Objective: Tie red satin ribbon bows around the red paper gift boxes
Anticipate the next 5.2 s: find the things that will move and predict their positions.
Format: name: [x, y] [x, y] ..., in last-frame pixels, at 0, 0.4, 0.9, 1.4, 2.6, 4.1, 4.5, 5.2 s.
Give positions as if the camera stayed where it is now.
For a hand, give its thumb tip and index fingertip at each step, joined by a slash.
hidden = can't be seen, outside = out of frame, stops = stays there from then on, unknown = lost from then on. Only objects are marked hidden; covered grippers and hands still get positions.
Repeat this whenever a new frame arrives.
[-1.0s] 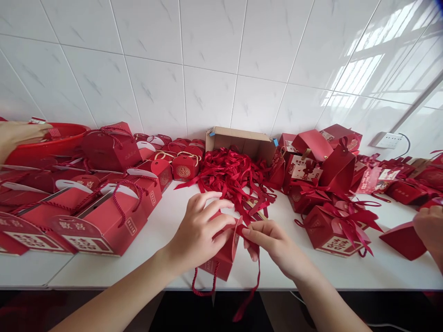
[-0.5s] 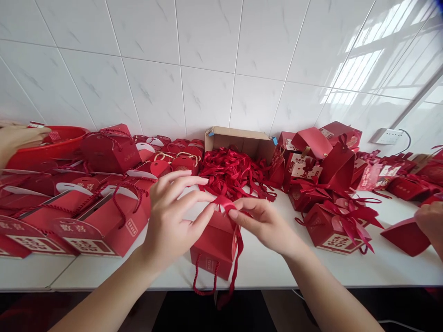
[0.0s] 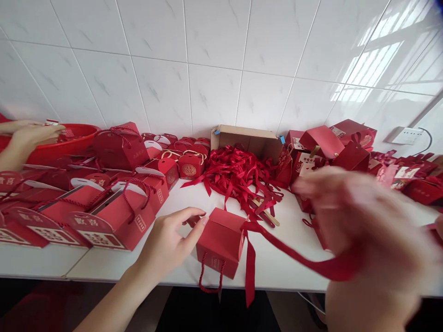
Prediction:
red satin ribbon: [243, 234] [244, 243] [244, 245] [218, 221] [226, 222] [231, 224] [232, 223] [230, 227]
left hand: [206, 221]/[207, 219] [200, 215]/[201, 208] [202, 217]/[202, 207] [185, 220]/[180, 222] [185, 227]/[191, 213] [148, 206]/[145, 199] [159, 179]/[163, 176] [216, 165]/[212, 186]

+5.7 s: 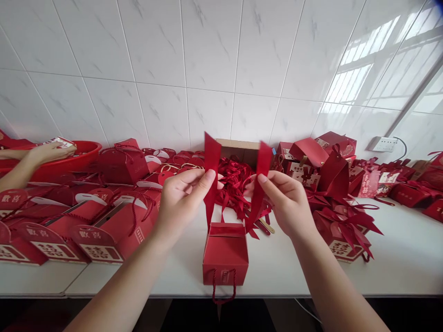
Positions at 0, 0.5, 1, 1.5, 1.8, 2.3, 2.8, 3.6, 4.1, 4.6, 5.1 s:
red satin ribbon: [226, 229] [229, 197] [228, 195] [225, 233] [226, 231] [226, 235] [225, 236] [226, 227] [218, 229] [226, 223] [224, 226]
left hand: [214, 172]/[216, 189] [234, 197]/[238, 198] [219, 190]/[217, 169] [165, 231]/[177, 219] [207, 229]/[207, 222] [219, 237]/[210, 233] [211, 236]/[195, 238] [214, 215]/[211, 219] [212, 227]/[208, 243] [227, 217]/[225, 219] [218, 230]/[219, 230]
right hand: [259, 177]/[252, 184] [245, 195]/[231, 197] [250, 198]/[234, 187] [288, 245]/[286, 243] [250, 240]/[247, 218] [242, 234]/[246, 239] [252, 232]/[261, 243] [228, 229]/[230, 234] [225, 229]/[224, 234] [225, 226]/[224, 239] [230, 227]/[224, 225]

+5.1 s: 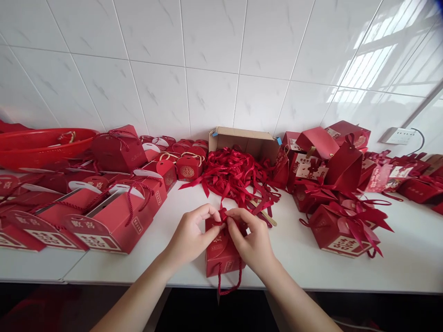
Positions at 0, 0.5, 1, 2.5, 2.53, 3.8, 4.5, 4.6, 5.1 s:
red paper gift box with cord handles: [225, 247] [225, 248] [225, 249] [220, 258] stops
red satin ribbon: [224, 219] [226, 221] [226, 221] [230, 234] [230, 235] [230, 236] [229, 234] [229, 234] [233, 229]
left hand: [218, 223]/[219, 223] [217, 223]/[222, 223] [222, 219]/[222, 220] [219, 231]/[223, 233] [219, 231]/[224, 233] [220, 228]/[217, 233] [222, 226]/[211, 233] [228, 223]/[214, 232] [230, 226]/[218, 238]
right hand: [230, 220]/[225, 217] [231, 225]/[226, 228] [226, 225]/[224, 237] [237, 247]/[236, 233] [236, 243]/[236, 231] [239, 238]/[221, 249] [240, 235]/[222, 248] [240, 234]/[226, 251] [248, 215]/[254, 219]

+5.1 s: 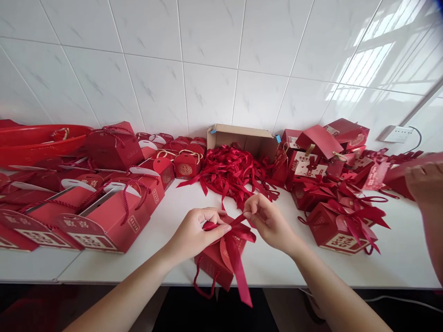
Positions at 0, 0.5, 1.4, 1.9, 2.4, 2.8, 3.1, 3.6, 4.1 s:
red paper gift box with cord handles: [219, 255] [220, 255] [219, 258] [222, 258] [223, 254] [269, 218] [349, 176] [351, 179] [351, 179]
red satin ribbon: [231, 228] [232, 229] [233, 234] [235, 233] [232, 234] [280, 198] [360, 163] stops
red paper gift box with cord handles: [107, 220] [107, 220] [107, 220] [107, 220] [107, 220] [107, 220] [107, 220] [107, 220] [120, 236]
left hand: [229, 225]/[216, 237] [231, 226]/[228, 233] [232, 231]/[225, 238] [234, 234]/[225, 240] [184, 222]/[194, 224] [194, 232]/[193, 230] [194, 231]/[189, 226] [136, 218]/[82, 202] [123, 232]/[69, 214]
right hand: [246, 213]/[253, 217] [238, 215]/[242, 221] [236, 221]/[250, 231] [240, 211]/[259, 224] [235, 299]/[266, 224] [272, 239]/[312, 202] [337, 174]/[376, 165] unknown

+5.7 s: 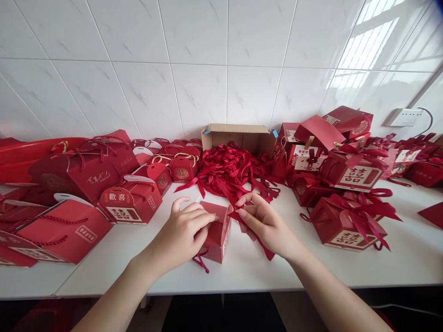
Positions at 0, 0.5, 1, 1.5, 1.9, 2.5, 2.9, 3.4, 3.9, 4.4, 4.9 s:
red satin ribbon: [251, 229] [246, 235] [233, 231] [255, 185] [227, 231] [229, 234] [237, 232] [217, 211] [210, 210] stops
left hand: [204, 222]/[218, 223] [215, 217]/[223, 213] [210, 205]/[215, 203] [199, 207]/[192, 201] [200, 209]/[196, 207] [203, 215]/[198, 206] [193, 203]/[195, 217] [186, 241]/[182, 247] [171, 216]/[174, 209] [154, 209]/[160, 206] [157, 219]/[155, 227]
right hand: [240, 207]/[240, 209] [231, 209]/[232, 211] [225, 206]/[223, 203] [263, 145]/[260, 164] [213, 206]/[218, 218] [206, 208]/[214, 218] [202, 206]/[205, 215] [241, 231]/[245, 248] [249, 195]/[241, 195] [260, 194]/[264, 195] [254, 203]/[254, 199]

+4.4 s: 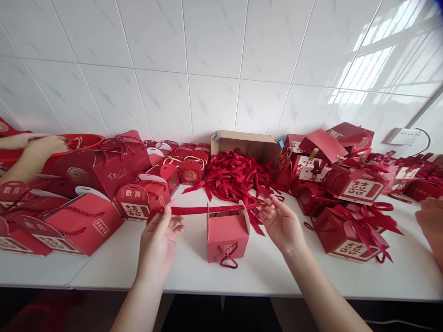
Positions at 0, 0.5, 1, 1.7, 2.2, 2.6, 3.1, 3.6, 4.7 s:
red satin ribbon: [223, 209] [221, 210] [220, 210] [223, 212] [225, 212] [227, 212] [238, 167] [229, 182] [227, 215]
left hand: [174, 206]/[176, 204] [172, 216]/[169, 223] [134, 194]/[140, 203] [185, 155]/[187, 157] [209, 157]/[211, 163] [211, 157]/[213, 167] [236, 170]/[237, 177] [229, 176]/[230, 186] [164, 252]/[167, 235]
right hand: [270, 199]/[273, 201] [262, 207]/[262, 204] [282, 187]/[283, 190] [273, 158]/[265, 161] [268, 148]/[268, 169] [265, 145]/[257, 159] [244, 163]/[235, 162] [243, 177]/[229, 180] [273, 226]/[273, 243]

